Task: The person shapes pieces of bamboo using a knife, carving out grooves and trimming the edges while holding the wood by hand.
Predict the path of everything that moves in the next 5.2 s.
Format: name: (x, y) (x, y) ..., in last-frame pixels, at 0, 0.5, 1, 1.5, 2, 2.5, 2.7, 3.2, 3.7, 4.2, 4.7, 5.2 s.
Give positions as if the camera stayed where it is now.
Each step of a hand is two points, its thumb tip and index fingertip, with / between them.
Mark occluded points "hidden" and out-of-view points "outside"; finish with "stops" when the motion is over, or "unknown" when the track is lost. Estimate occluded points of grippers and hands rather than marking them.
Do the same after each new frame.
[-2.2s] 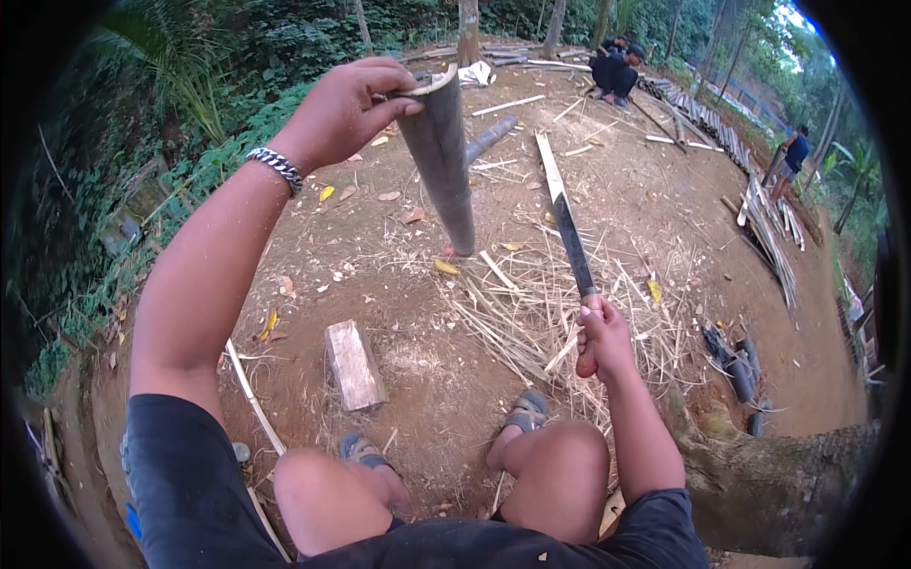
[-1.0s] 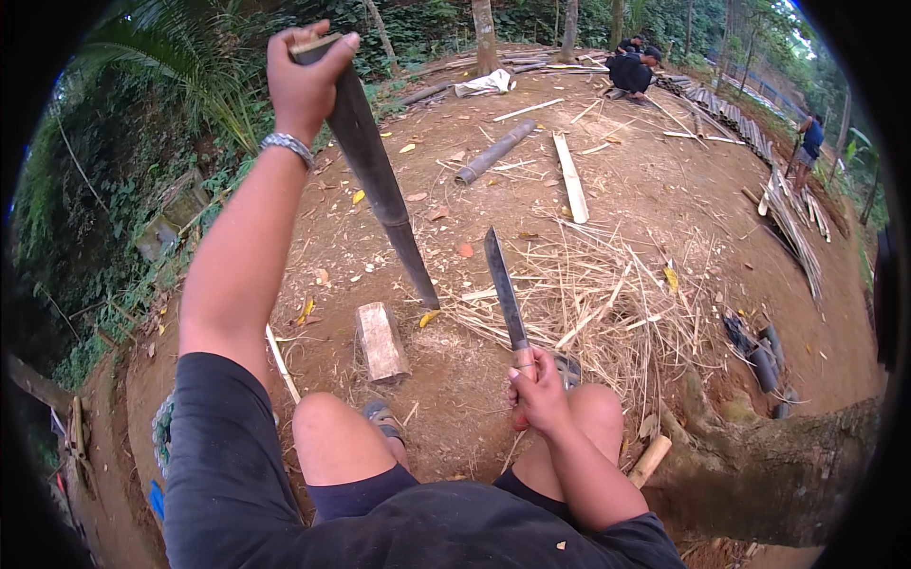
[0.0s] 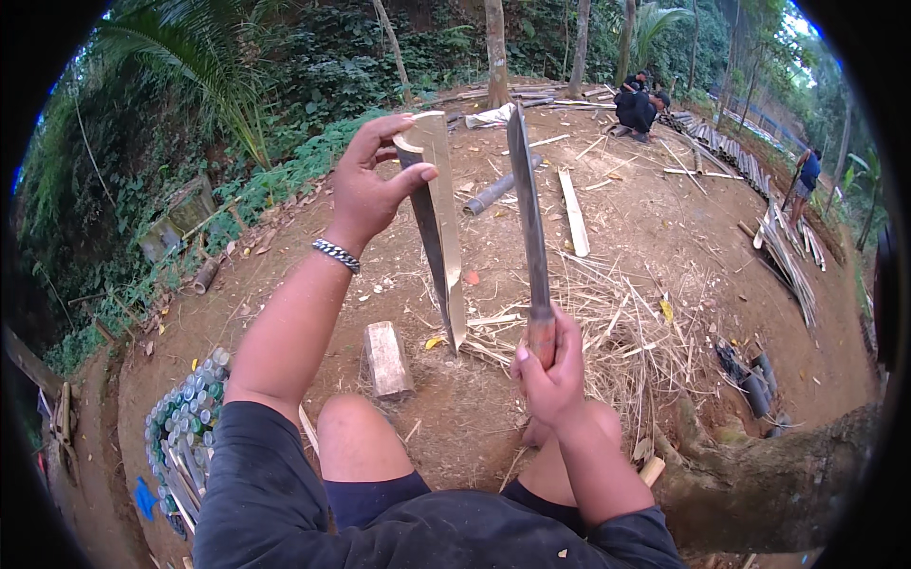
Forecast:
machete with wooden handle: (535, 249) (493, 174) (509, 117) (470, 151) (682, 256) (725, 404) (720, 394) (754, 437) (683, 307) (530, 79) (552, 96) (538, 87)
half-round dark bamboo piece with pale inside: (440, 235) (462, 245) (475, 158) (492, 139) (415, 150) (474, 95) (525, 121) (576, 133) (489, 124) (497, 113) (499, 138) (495, 133)
left hand: (433, 169)/(411, 123) (460, 145)/(451, 125) (475, 72)/(468, 81) (459, 122)/(455, 120) (327, 99)/(332, 98) (457, 66)/(454, 72) (538, 91)/(523, 96) (570, 98)/(558, 99) (460, 102)/(462, 103) (502, 104)/(496, 112) (347, 225)/(359, 253) (321, 129)/(329, 143)
right hand: (521, 351)/(545, 307) (498, 289)/(525, 238) (502, 162)/(511, 146) (484, 194)/(503, 181) (672, 285)/(684, 286) (715, 424)/(720, 424) (713, 421)/(715, 420) (744, 457)/(746, 460) (679, 333)/(687, 341) (506, 98)/(541, 109) (530, 110)/(562, 125) (527, 102)/(555, 112)

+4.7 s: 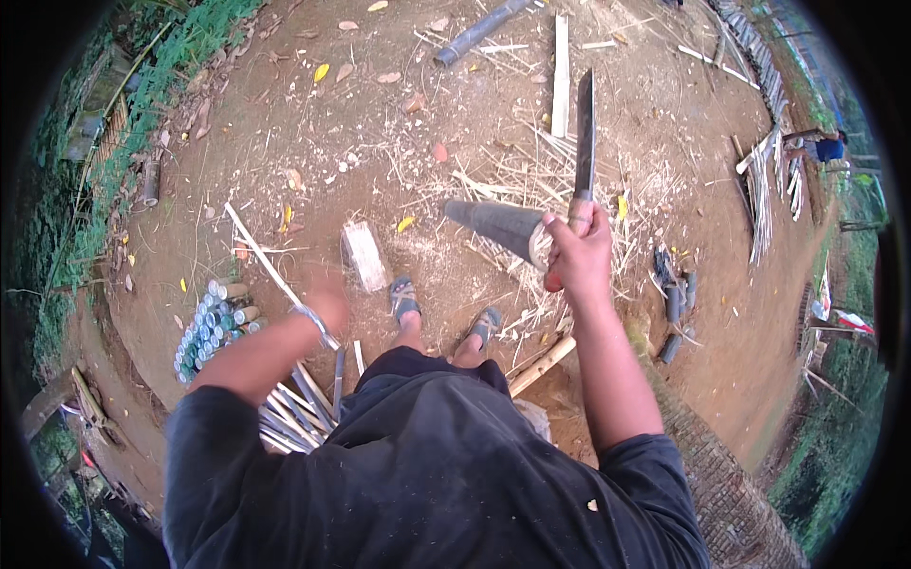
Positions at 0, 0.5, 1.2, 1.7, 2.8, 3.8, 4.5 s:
machete with wooden handle: (584, 168) (572, 161) (551, 147) (559, 130) (463, 223) (474, 215) (507, 240)
half-round dark bamboo piece with pale inside: (501, 225) (499, 226) (481, 213) (478, 194) (483, 227) (492, 223) (505, 232)
left hand: (378, 356)/(381, 345) (285, 215)/(301, 221) (343, 359)/(336, 342) (460, 200)/(458, 180) (453, 217)/(452, 216) (467, 211)/(465, 206) (651, 216)/(682, 133)
right hand: (546, 216)/(576, 205) (547, 218)/(574, 204) (524, 193)/(547, 187) (510, 195)/(542, 183) (475, 312)/(489, 290) (478, 301)/(493, 286) (504, 305)/(513, 300)

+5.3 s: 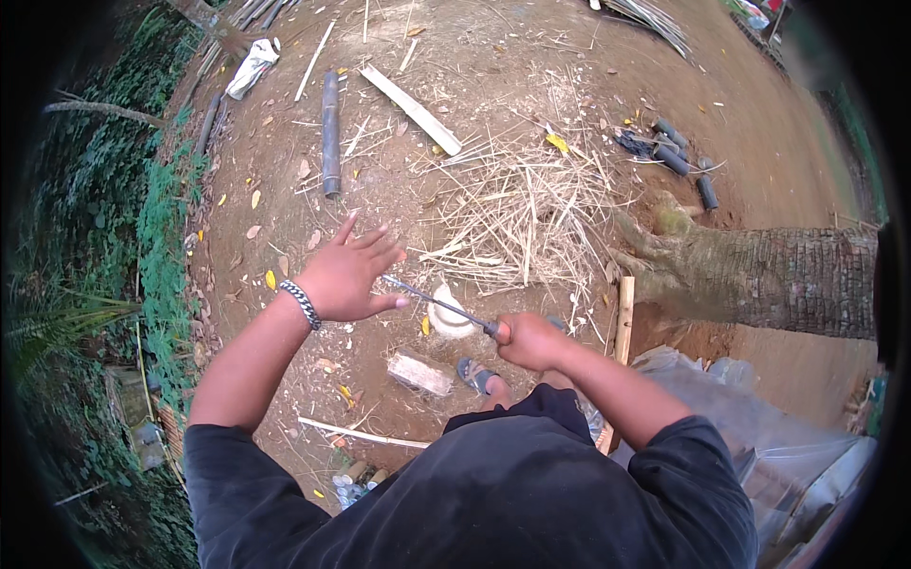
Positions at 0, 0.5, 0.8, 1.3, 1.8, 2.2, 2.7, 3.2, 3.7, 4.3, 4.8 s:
machete with wooden handle: (444, 304) (412, 250) (409, 252) (415, 256) (446, 286) (456, 279) (472, 268) (486, 222) (473, 210) (443, 247) (473, 202)
half-round dark bamboo piece with pale inside: (448, 316) (415, 264) (398, 275) (422, 264) (449, 293) (446, 285) (449, 258) (462, 217) (449, 207) (469, 245) (448, 203)
left hand: (403, 288)/(406, 239) (359, 245)/(353, 238) (364, 240)/(369, 215) (405, 258)/(396, 252) (430, 296)/(418, 288) (430, 243)/(432, 231) (411, 245)/(413, 243) (424, 208)/(415, 203) (412, 208)/(402, 203) (425, 248)/(415, 248) (411, 209)/(399, 209)
right hand: (503, 348)/(505, 339) (476, 263)/(477, 258) (476, 274)/(473, 268) (456, 317)/(461, 308) (474, 330)/(477, 324) (489, 313)/(493, 311) (493, 278)/(496, 278) (499, 228)/(503, 229) (489, 220)/(493, 220) (510, 264)/(505, 256) (487, 206)/(485, 201)

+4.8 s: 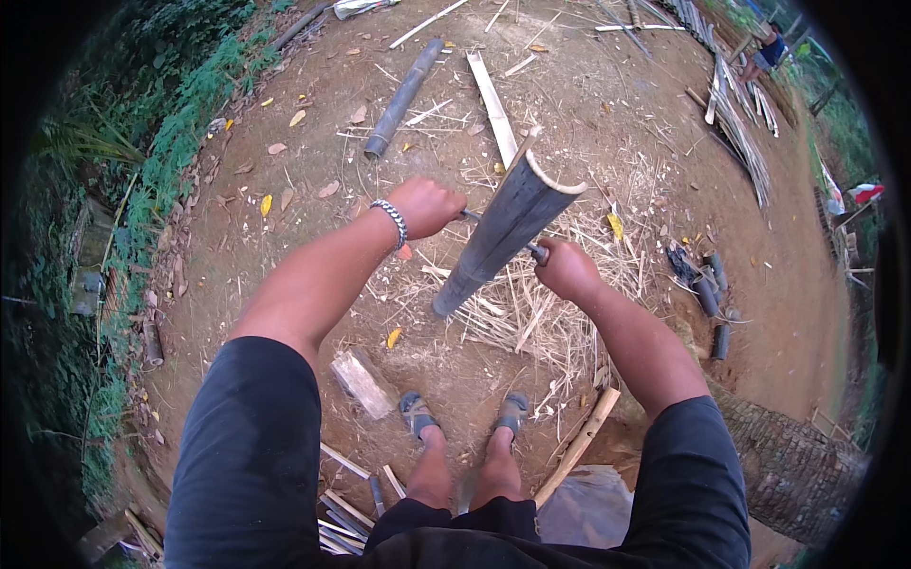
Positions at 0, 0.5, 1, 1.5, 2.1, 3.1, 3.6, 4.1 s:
machete with wooden handle: (530, 248) (532, 220) (504, 197) (441, 265) (446, 286) (433, 306) (431, 307) (433, 316)
half-round dark bamboo piece with pale inside: (501, 232) (498, 217) (479, 195) (442, 232) (462, 259) (460, 266) (438, 267) (435, 289)
left hand: (457, 215)/(443, 208) (458, 198)/(443, 189) (434, 173)/(445, 152) (455, 222)/(432, 176) (442, 227)/(417, 181) (380, 255)/(387, 179) (358, 185)/(371, 184) (352, 228)/(345, 234)
right hand: (541, 260)/(541, 252) (541, 231)/(542, 221) (537, 231)/(535, 225) (443, 318)/(447, 298) (476, 310)/(480, 311) (445, 352)/(449, 343) (448, 350)/(452, 340) (447, 365)/(449, 356)

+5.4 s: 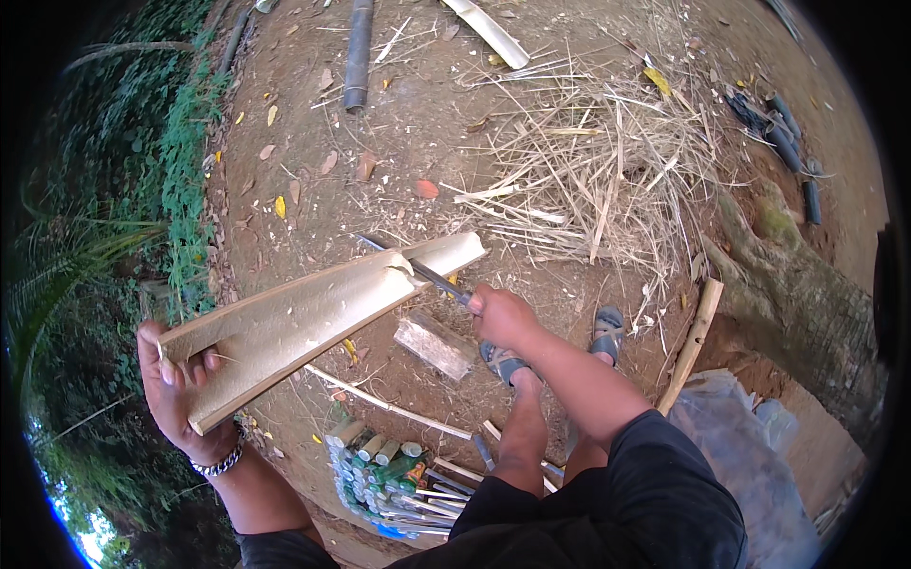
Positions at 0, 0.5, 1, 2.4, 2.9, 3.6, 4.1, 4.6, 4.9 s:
machete with wooden handle: (431, 276) (434, 274) (430, 278) (453, 253) (467, 242) (470, 240) (468, 247) stops
half-round dark bamboo piece with pale inside: (327, 310) (310, 312) (332, 313) (327, 280) (340, 262) (365, 182) (348, 215) (374, 227) (376, 233)
left hand: (162, 369)/(163, 325) (189, 337)/(183, 322) (188, 347)/(189, 321) (84, 354)/(103, 274) (153, 334)/(138, 237) (134, 154)/(167, 88) (148, 215)/(156, 152) (185, 294)/(170, 156) (192, 312)/(175, 164)
right hand: (480, 318)/(482, 303) (474, 323)/(479, 310) (475, 326)/(478, 313) (479, 290)/(480, 283) (499, 256)/(501, 254) (486, 270)/(491, 267) (487, 276)/(492, 272) (486, 279)/(492, 280) (487, 281)/(493, 280)

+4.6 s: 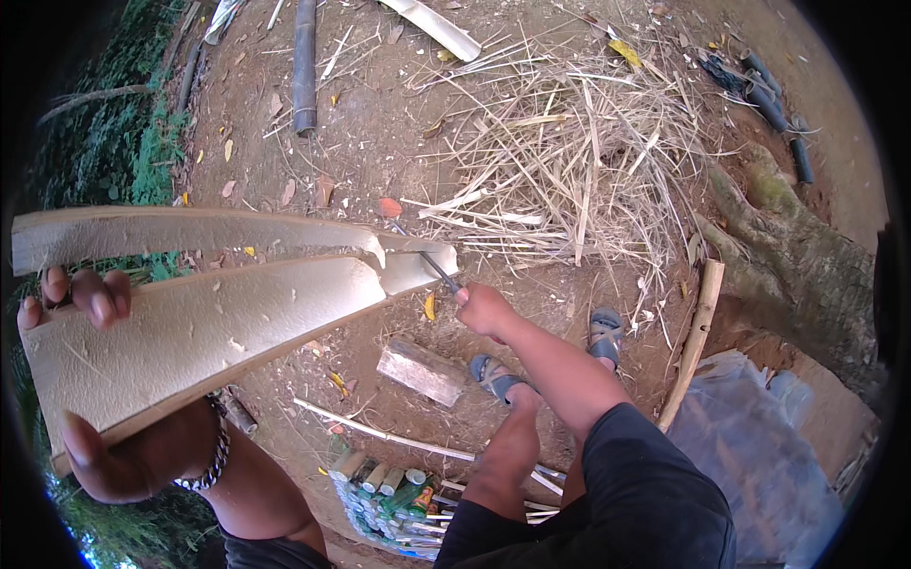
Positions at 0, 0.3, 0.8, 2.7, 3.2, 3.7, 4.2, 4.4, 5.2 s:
machete with wooden handle: (440, 272) (441, 272) (443, 271) (464, 257) (473, 246) (445, 276) (458, 275) (443, 279) (465, 280)
half-round dark bamboo piece with pale inside: (263, 309) (266, 317) (243, 352) (274, 322) (273, 330) (271, 340) (270, 352) (274, 365) (287, 361)
left hand: (81, 447)/(42, 291) (91, 463)/(46, 299) (143, 529)/(57, 335) (89, 468)/(58, 364) unknown
right hand: (459, 302)/(467, 301) (461, 304)/(469, 301) (470, 301)/(477, 295) (492, 268)/(497, 264) (501, 253)/(503, 249) (454, 313)/(457, 314) (478, 299)/(484, 295) (462, 312)/(463, 309) (496, 315)/(501, 301)

